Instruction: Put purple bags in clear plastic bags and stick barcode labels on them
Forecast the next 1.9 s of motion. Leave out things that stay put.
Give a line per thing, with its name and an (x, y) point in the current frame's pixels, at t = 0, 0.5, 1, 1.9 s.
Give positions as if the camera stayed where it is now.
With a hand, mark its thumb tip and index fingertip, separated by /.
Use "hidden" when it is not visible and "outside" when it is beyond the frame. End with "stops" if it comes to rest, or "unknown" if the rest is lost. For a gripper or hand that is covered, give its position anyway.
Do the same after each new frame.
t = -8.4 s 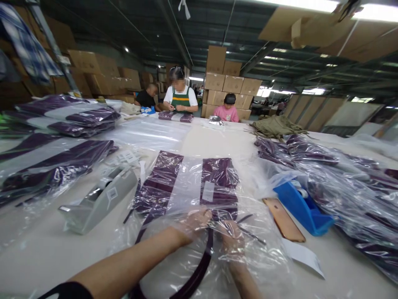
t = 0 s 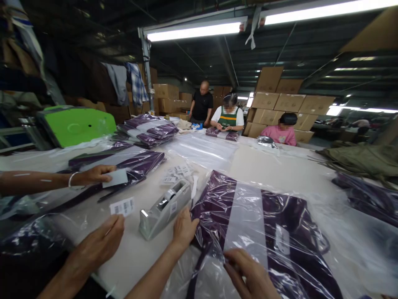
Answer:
clear plastic bag: (249, 257) (249, 244) (242, 281) (254, 276)
left hand: (195, 220)/(193, 213) (190, 215)/(193, 218) (205, 218)/(211, 210) (134, 261)/(147, 261)
right hand: (222, 252)/(215, 250) (196, 206)/(193, 198) (235, 222)/(231, 210) (216, 261)/(199, 248)

